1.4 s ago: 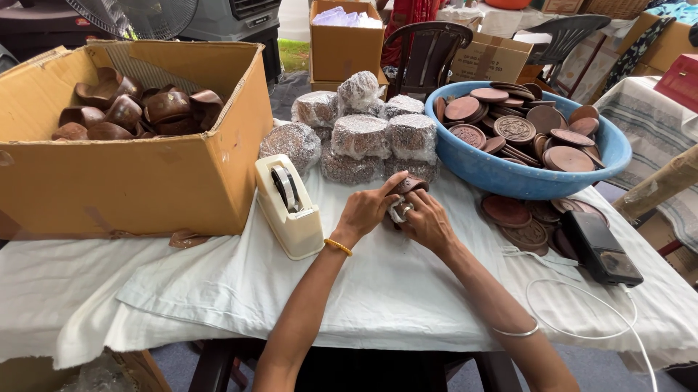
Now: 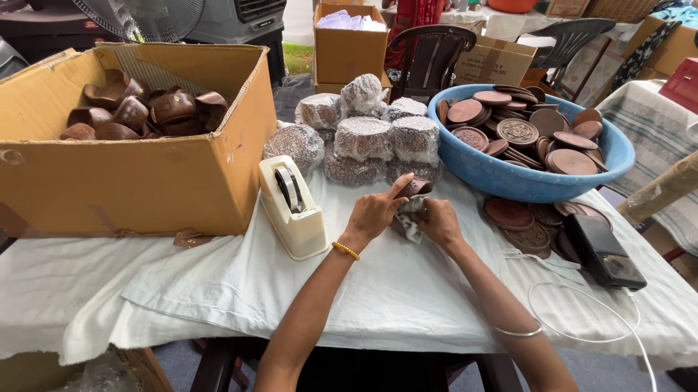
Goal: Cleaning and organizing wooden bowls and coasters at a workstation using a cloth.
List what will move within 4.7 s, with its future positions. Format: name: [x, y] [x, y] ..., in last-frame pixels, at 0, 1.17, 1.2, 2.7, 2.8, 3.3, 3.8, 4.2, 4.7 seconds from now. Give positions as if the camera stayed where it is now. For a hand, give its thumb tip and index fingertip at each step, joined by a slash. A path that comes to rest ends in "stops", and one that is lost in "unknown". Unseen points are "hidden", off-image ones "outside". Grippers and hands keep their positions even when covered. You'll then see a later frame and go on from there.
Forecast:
round wooden coaster holder: [409, 203] [412, 204] [411, 204] [412, 204] [411, 203] [412, 204] [411, 202] [394, 199] [396, 202]
white wiping cloth: [411, 216] [417, 205] [418, 205] [418, 208] [415, 211] [412, 213] [416, 214] [445, 176] [461, 174]
left hand: [406, 199]/[409, 171] [407, 199]/[409, 171] [407, 199]/[410, 171] [408, 201]/[410, 172] [409, 201]/[409, 171] [408, 201]/[412, 172] [409, 198]/[410, 170] [375, 190]/[366, 179] [401, 227]/[393, 217]
right hand: [411, 215]/[418, 212] [418, 201]/[424, 190] [420, 199]/[426, 188] [420, 203]/[428, 200] [420, 206]/[428, 201] [413, 217]/[420, 212] [416, 212]/[424, 210] [442, 186]/[454, 182] [450, 182]/[471, 165]

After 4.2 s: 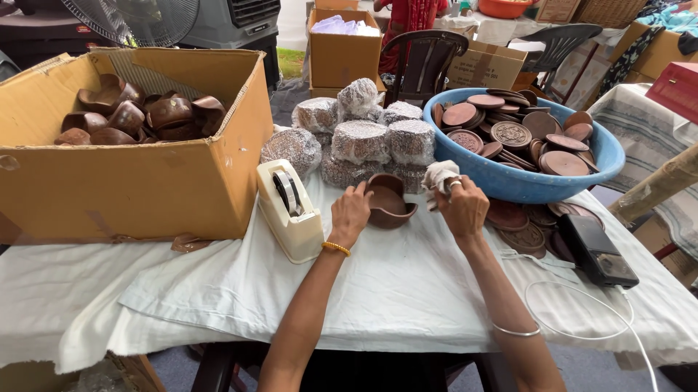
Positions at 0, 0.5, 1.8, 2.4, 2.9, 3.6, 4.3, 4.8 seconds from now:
round wooden coaster holder: [389, 201] [392, 204] [401, 200] [401, 197] [389, 188] [390, 192] [381, 198] [375, 193]
white wiping cloth: [440, 179] [455, 176] [421, 177] [418, 175] [396, 184] [409, 224] [446, 184] [452, 209]
left hand: [371, 192]/[362, 182] [397, 229]/[389, 219] [389, 190]/[401, 193] [387, 190]/[399, 193] [372, 188]/[385, 186] [400, 198]/[394, 199] [403, 210]/[387, 211] [397, 211]/[384, 209]
right hand: [437, 188]/[449, 184] [445, 184]/[465, 167] [409, 194]/[424, 168] [420, 181]/[426, 164] [384, 211]/[400, 176] [405, 198]/[401, 200] [450, 175]/[454, 172] [445, 166]/[452, 159]

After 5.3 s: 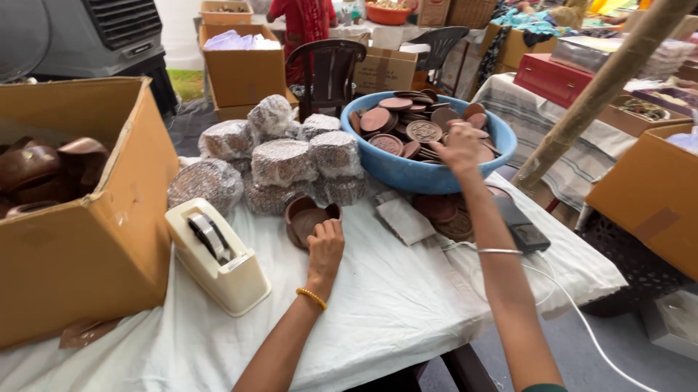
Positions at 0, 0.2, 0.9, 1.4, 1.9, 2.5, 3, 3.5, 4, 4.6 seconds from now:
round wooden coaster holder: [312, 221] [323, 221] [326, 227] [326, 227] [333, 230] [338, 235] [340, 232] [332, 239] [330, 240] [341, 235]
white wiping cloth: [405, 219] [405, 219] [405, 219] [405, 219] [405, 219] [405, 219] [405, 219] [389, 235] [427, 224] [426, 216]
plain reddish wooden coaster: [435, 207] [435, 207] [435, 207] [435, 207] [434, 208] [355, 201] [342, 230] [337, 236] stops
left hand: [330, 230]/[326, 226] [337, 246]/[334, 224] [344, 243]/[343, 227] [364, 248]/[347, 243] [356, 259]/[338, 247] [326, 215]/[321, 210] [325, 219]/[320, 215] [342, 232]/[326, 218] [342, 235]/[325, 219] [394, 273]/[382, 244]
right hand: [430, 142]/[451, 125] [440, 165]/[478, 141] [465, 138]/[482, 124] [442, 198]/[458, 206] [437, 208]/[461, 188] [385, 195]/[383, 184] [365, 228]/[367, 222] [394, 229]/[393, 216] [388, 229]/[393, 212] [402, 151]/[405, 148]

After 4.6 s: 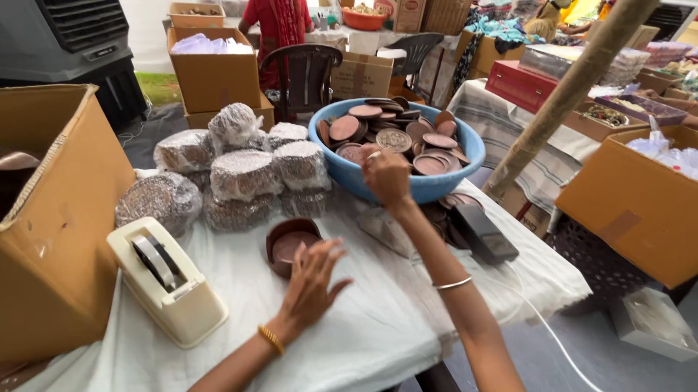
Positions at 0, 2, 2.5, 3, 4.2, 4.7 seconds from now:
round wooden coaster holder: [294, 247] [294, 247] [294, 247] [294, 247] [319, 228] [304, 229]
carved light-brown wooden coaster: hidden [356, 100] [351, 106] [357, 107] [311, 213] [304, 217]
small stack of carved wooden coasters: hidden [352, 110] [348, 115] [353, 116] [317, 222] [304, 224]
right hand: [366, 157]/[369, 154] [348, 92]/[365, 96] [341, 95]/[354, 80] [347, 106]/[359, 99] [333, 194]/[337, 204] [332, 192]/[332, 206]

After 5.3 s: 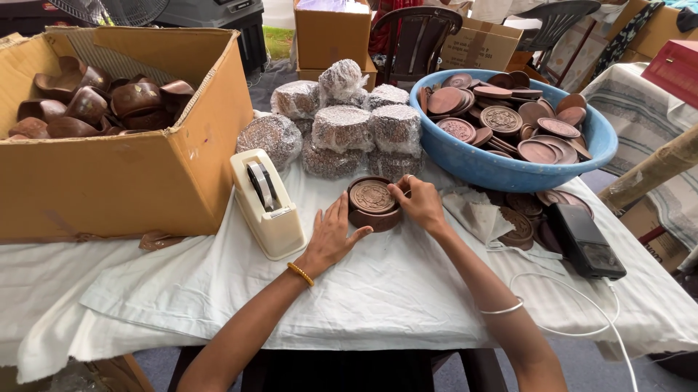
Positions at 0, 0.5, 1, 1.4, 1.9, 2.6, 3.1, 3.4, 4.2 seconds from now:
carved light-brown wooden coaster: [373, 196] [376, 195] [376, 195] [402, 179] [506, 139] [491, 121] stops
wooden coaster with pale floral carving: [501, 120] [501, 120] [501, 120] [501, 120] [501, 120] [501, 120] [501, 120] [486, 99] [547, 111]
left hand: [372, 231]/[341, 191] [373, 232]/[344, 195] [371, 230]/[346, 197] [373, 231]/[348, 196] [375, 232]/[350, 195] [381, 217]/[362, 173] [376, 225]/[358, 176] [381, 225]/[363, 176] [383, 224]/[365, 186]
right hand: [390, 186]/[399, 189] [391, 182]/[408, 204] [387, 189]/[403, 196] [421, 163]/[423, 167] [533, 137]/[532, 133] [550, 50]/[560, 41] [477, 92]/[496, 88] [482, 83]/[497, 77] [491, 92]/[514, 80]

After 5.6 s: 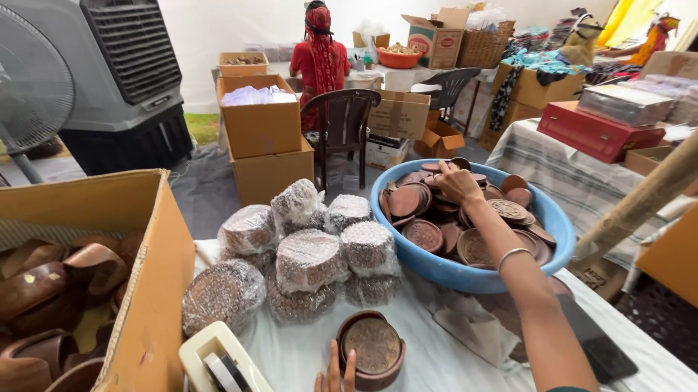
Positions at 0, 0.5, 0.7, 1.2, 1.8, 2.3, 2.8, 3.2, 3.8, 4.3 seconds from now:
round wooden coaster holder: [370, 350] [370, 350] [370, 350] [370, 350] [370, 350] [370, 350] [370, 350] [370, 350] [361, 356] [361, 364]
carved dark wooden coaster: hidden [434, 169] [432, 172] [427, 208] [427, 233] stops
rimmed brown wooden coaster: hidden hidden hidden hidden [416, 196] [439, 175] [405, 227] [372, 344] [369, 388] [369, 388]
smooth reddish-brown wooden coaster: hidden hidden hidden hidden hidden [459, 188] [425, 232] [403, 337] [422, 374] [395, 344]
left hand: [350, 371]/[349, 351] [354, 375]/[348, 358] [351, 376]/[349, 355] [347, 375]/[349, 355] [349, 376]/[348, 355] outside/[352, 355] outside/[352, 351] outside/[338, 350] outside/[329, 359] outside/[324, 369]
right hand: [436, 181]/[437, 177] [431, 176]/[443, 172] [433, 164]/[445, 156] [423, 192]/[427, 198] [411, 197]/[412, 186] [446, 181]/[447, 163] [414, 225]/[415, 208] [389, 326]/[382, 314] [410, 359]/[402, 342] [420, 330]/[413, 309]

